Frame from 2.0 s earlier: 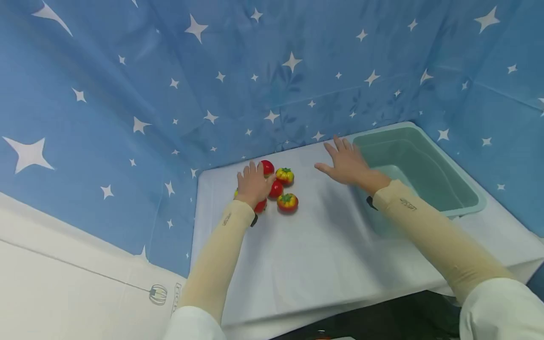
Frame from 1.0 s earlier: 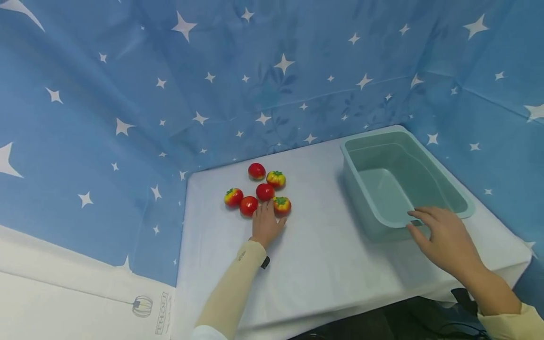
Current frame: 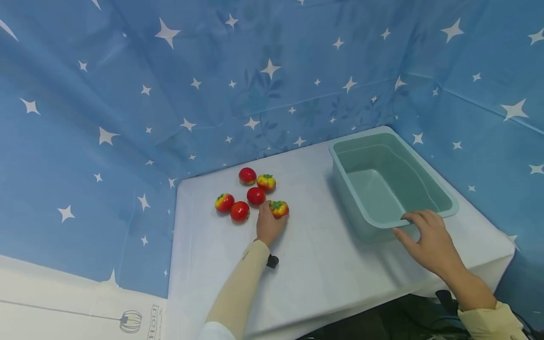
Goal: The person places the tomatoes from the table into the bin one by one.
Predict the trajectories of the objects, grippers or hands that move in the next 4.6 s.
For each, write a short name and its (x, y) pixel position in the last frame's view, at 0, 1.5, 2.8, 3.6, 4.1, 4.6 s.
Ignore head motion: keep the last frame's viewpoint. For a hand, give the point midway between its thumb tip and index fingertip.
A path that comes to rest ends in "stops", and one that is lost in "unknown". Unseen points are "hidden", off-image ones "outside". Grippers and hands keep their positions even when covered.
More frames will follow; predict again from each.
teal plastic bin: (389, 182) (381, 190) stops
red and yellow tomato: (279, 210) (317, 169) (357, 186) (375, 218) stops
left hand: (282, 209) (321, 167) (361, 184) (358, 184) (298, 173) (260, 194)
right hand: (404, 226) (386, 233) stops

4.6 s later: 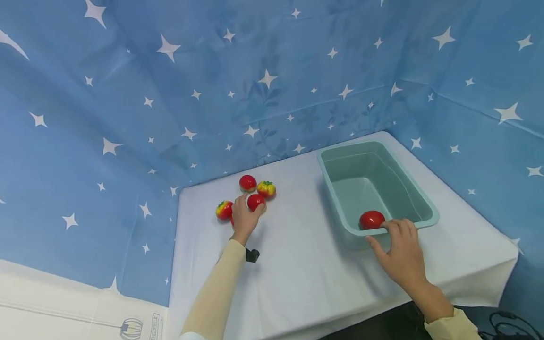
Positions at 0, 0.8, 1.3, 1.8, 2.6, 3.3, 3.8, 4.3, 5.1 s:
red and yellow tomato: (241, 219) (243, 219) (245, 220) (258, 206) (287, 186) (330, 180) (354, 186) (365, 200) (360, 226)
left hand: (260, 199) (247, 220) (249, 218) (262, 204) (292, 182) (335, 179) (360, 184) (371, 200) (364, 197)

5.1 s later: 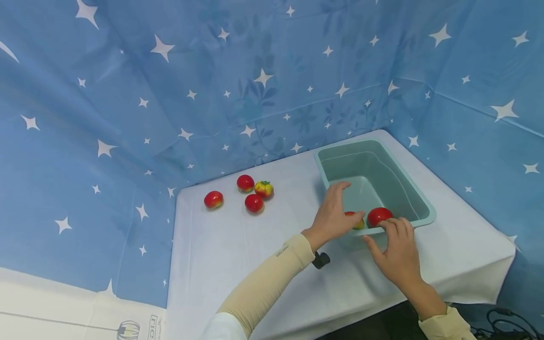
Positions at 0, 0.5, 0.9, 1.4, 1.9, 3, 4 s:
red and yellow tomato: (254, 203) (254, 203) (256, 203) (258, 203) (254, 206) (260, 208) (313, 180)
left hand: (361, 196) (300, 175) (268, 191) (265, 206) (260, 206) (264, 207) (319, 178)

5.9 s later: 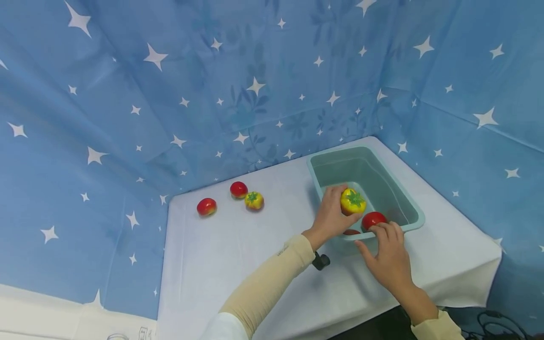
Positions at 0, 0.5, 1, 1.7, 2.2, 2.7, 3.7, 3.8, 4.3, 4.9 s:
red and yellow tomato: (353, 202) (346, 214) stops
red and yellow tomato: (254, 201) (254, 201) (254, 201) (257, 199) (258, 200) (263, 204) (272, 208) (274, 205) (295, 192) (320, 183)
left hand: (358, 200) (350, 198) (307, 190) (263, 197) (264, 201) (267, 204) (277, 206) (279, 204) (300, 189) (324, 183)

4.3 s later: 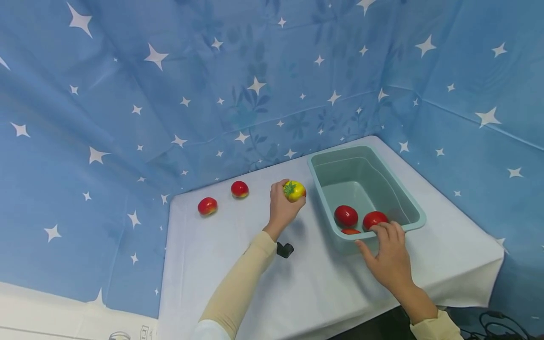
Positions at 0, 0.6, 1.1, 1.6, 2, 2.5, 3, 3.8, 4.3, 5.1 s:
red and yellow tomato: (294, 192) (318, 183) (335, 183) (348, 188) (352, 195) (355, 209) (329, 203) stops
left hand: (301, 189) (324, 182) (340, 182) (355, 186) (358, 195) (362, 210) (340, 191) (252, 188) (227, 202) (217, 208)

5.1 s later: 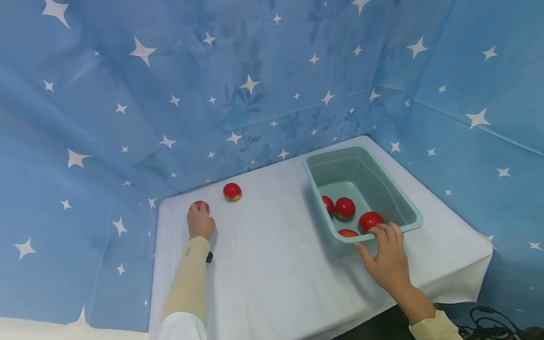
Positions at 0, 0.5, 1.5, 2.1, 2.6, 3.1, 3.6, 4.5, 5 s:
red and yellow tomato: (200, 208) (200, 209) (202, 218) (211, 208) (229, 191) (270, 181) (313, 174) (348, 189) (348, 194)
left hand: (209, 211) (204, 209) (203, 215) (212, 205) (233, 190) (270, 179) (313, 171) (347, 187) (346, 190)

